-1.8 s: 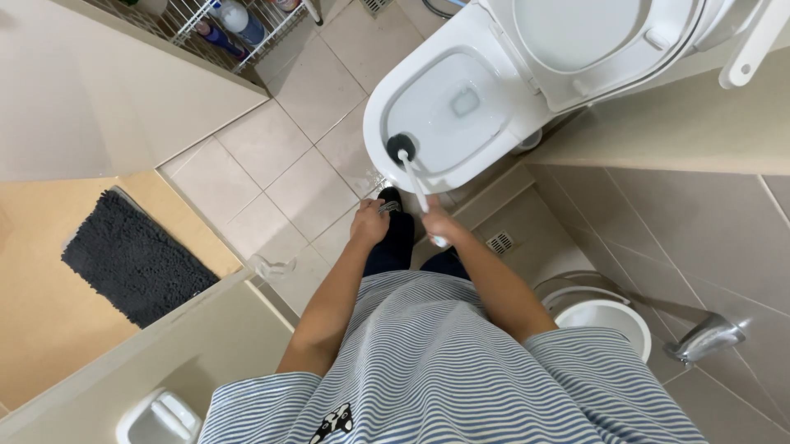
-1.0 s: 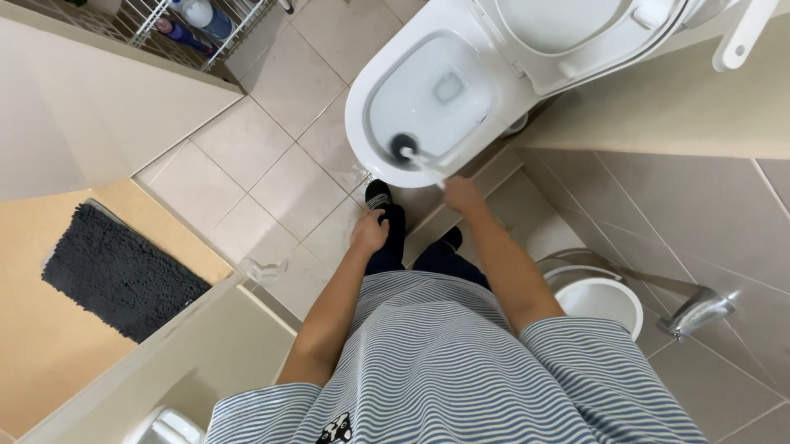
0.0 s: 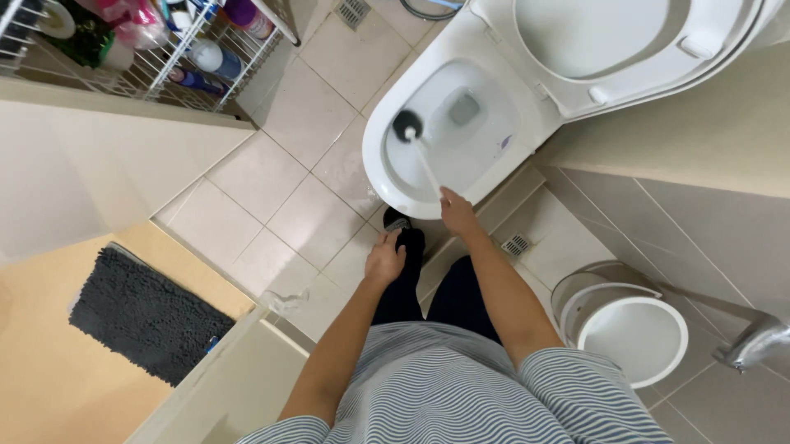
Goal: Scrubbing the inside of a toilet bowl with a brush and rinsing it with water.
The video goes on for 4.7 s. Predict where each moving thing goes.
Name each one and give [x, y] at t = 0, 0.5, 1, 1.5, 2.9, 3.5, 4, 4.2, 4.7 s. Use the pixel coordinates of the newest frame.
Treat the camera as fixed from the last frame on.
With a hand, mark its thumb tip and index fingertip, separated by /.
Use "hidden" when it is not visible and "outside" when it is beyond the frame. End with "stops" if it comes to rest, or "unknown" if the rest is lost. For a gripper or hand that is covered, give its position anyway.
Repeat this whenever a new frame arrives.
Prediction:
toilet brush with black head and white handle: [425, 162] [409, 151] [403, 185] [416, 162] [421, 145] [451, 126] [426, 147] [416, 166] [421, 196]
left hand: [402, 246]/[397, 228] [410, 240]/[404, 227] [411, 237]/[405, 225] [412, 238]/[406, 228] [414, 232]/[409, 223] stops
right hand: [442, 199]/[441, 188] [432, 205]/[431, 191] [430, 245]/[430, 229] [431, 216]/[434, 199] [435, 209]/[439, 190] [453, 183]/[464, 164] [444, 209]/[446, 191] [440, 225]/[442, 206] [451, 250]/[452, 225]

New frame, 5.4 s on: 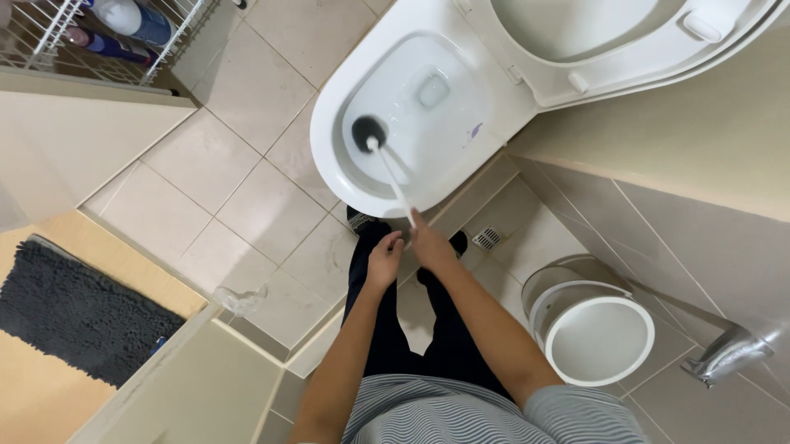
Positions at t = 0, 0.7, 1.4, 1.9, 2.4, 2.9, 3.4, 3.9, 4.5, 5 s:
toilet brush with black head and white handle: [390, 174] [444, 180] [462, 120] [433, 101] [368, 178] [381, 158] [430, 103] [473, 142] [467, 150] [463, 163]
left hand: [401, 241]/[398, 232] [407, 238]/[405, 228] [397, 238]/[394, 230] [399, 234]/[396, 225] [396, 230]/[395, 223] [390, 234]/[391, 232] [389, 228]/[393, 226] [377, 224]/[381, 223] [392, 229]/[395, 228] [429, 227]/[429, 225]
right hand: [413, 231]/[415, 208] [462, 225]/[463, 203] [478, 177]/[486, 161] [447, 160]/[451, 146] [400, 240]/[399, 219] [401, 216]/[406, 192] [431, 165]/[439, 148] [468, 208]/[478, 194] [464, 215]/[472, 201] [463, 216]/[462, 216]

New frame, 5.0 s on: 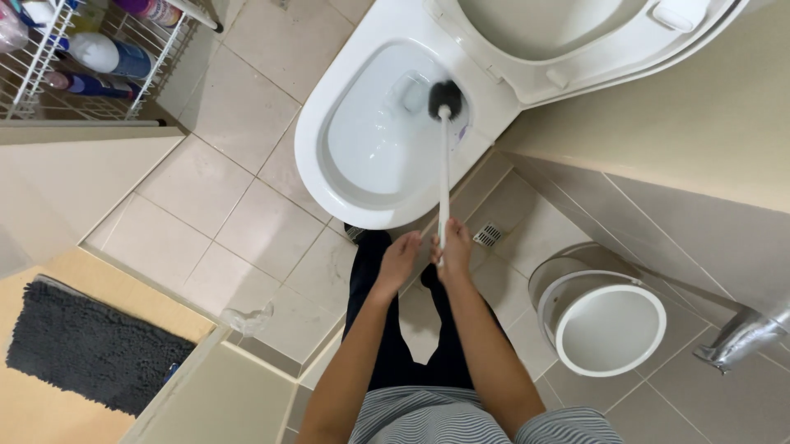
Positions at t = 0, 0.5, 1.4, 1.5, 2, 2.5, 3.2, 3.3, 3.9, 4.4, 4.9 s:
toilet brush with black head and white handle: [444, 166] [427, 147] [395, 131] [414, 133] [436, 182] [406, 204] [350, 206] [363, 207] [375, 223] [384, 214] [390, 200]
left hand: [415, 235]/[416, 233] [414, 212]/[400, 194] [400, 198]/[385, 185] [411, 207]/[397, 193] [423, 225]/[417, 213] [387, 255]/[387, 245] [341, 257]/[333, 247] [355, 257]/[348, 248] [364, 276]/[363, 270] [365, 261]/[359, 257] [363, 244]/[361, 238]
right hand: [449, 220]/[448, 220] [443, 225]/[441, 226] [458, 235]/[458, 231] [454, 236]/[455, 233] [452, 238]/[452, 235] [450, 249]/[451, 248] [444, 249]/[445, 246] [440, 248]/[441, 245] [427, 250]/[430, 225] [411, 228]/[425, 208] [401, 234]/[413, 214]

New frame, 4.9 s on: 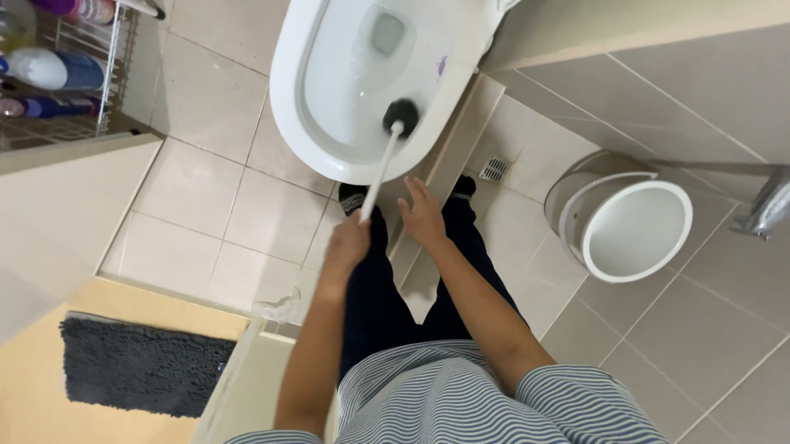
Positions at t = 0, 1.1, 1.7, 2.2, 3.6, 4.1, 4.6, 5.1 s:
toilet brush with black head and white handle: [381, 169] [366, 186] [368, 195] [375, 175] [342, 185] [390, 171] [399, 165] [398, 165]
left hand: [365, 220]/[361, 215] [360, 238]/[357, 235] [364, 246]/[357, 239] [369, 227]/[366, 223] [345, 239]/[342, 242] [396, 199]/[385, 174] [417, 181]/[421, 164] [418, 195]/[424, 175]
right hand: [401, 201]/[408, 178] [401, 208]/[407, 180] [396, 210]/[403, 182] [409, 213]/[415, 187] [425, 179]/[426, 165] outside outside outside

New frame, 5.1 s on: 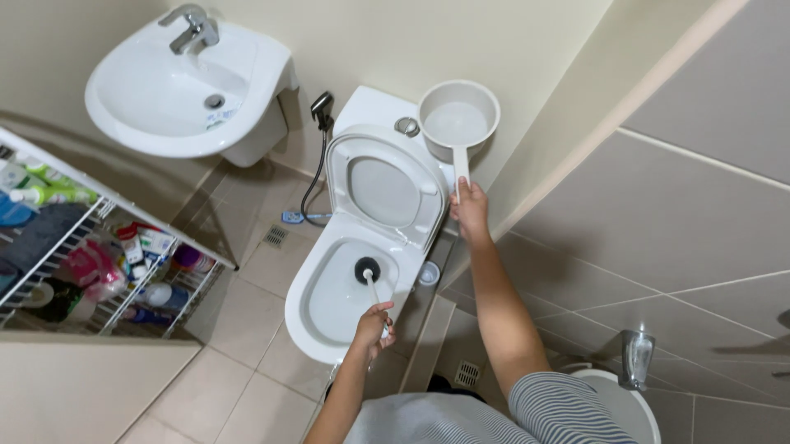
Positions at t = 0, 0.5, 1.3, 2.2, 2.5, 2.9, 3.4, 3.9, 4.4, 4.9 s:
toilet brush with black head and white handle: [375, 296] [364, 291] [335, 308] [345, 305] [354, 301] [368, 293] [379, 284] [371, 290] [368, 293] [365, 302]
white plastic water dipper: [459, 130] [408, 184] [357, 252] [363, 252] [370, 248] [373, 218] [438, 147] [465, 142] [459, 136] [437, 140]
left hand: [387, 316]/[392, 304] [373, 318]/[375, 317] [349, 338]/[349, 332] [357, 334]/[357, 329] [363, 330]/[365, 326] [376, 305]/[376, 305] [391, 286]/[391, 288] [387, 289]/[387, 294] [384, 297]/[383, 296] [379, 311]/[381, 317]
right hand: [462, 176]/[455, 185] [444, 246]/[439, 247] [393, 283]/[394, 279] [391, 279]/[395, 275] [400, 275]/[403, 273] [426, 253]/[418, 263] [460, 202]/[443, 209] [464, 180]/[451, 186] [456, 176]/[447, 184] [442, 219]/[430, 224]

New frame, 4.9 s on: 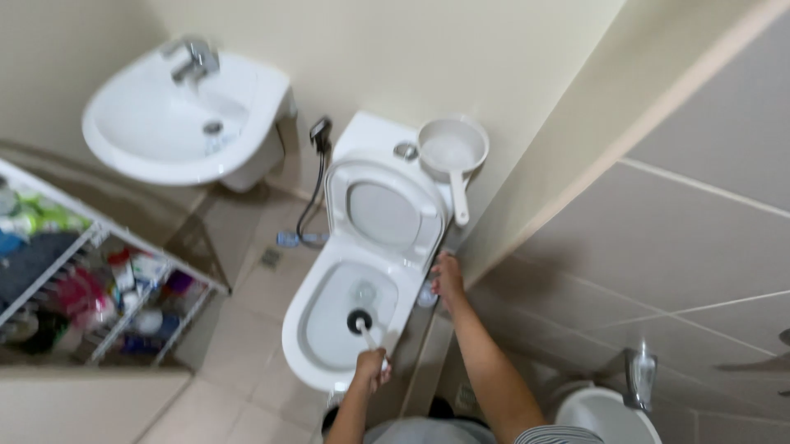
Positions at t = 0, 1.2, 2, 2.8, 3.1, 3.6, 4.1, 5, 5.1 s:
toilet brush with black head and white handle: [369, 339] [380, 349] [358, 326] [354, 349] [371, 293] [395, 341] [400, 336] [388, 283] [404, 297]
left hand: [384, 349]/[386, 355] [364, 399]/[366, 393] [357, 390]/[360, 385] [356, 388]/[360, 383] [359, 385]/[362, 379] [360, 385]/[363, 381] [361, 386]/[365, 381] [357, 382]/[362, 375] [356, 381]/[361, 375]
right hand: [448, 253]/[436, 258] [407, 367]/[406, 365] [382, 372]/[381, 361] [381, 399]/[380, 385] [386, 331]/[388, 324] [426, 365]/[427, 360] [425, 362]/[426, 351] [411, 319]/[410, 304] [422, 337]/[424, 326]

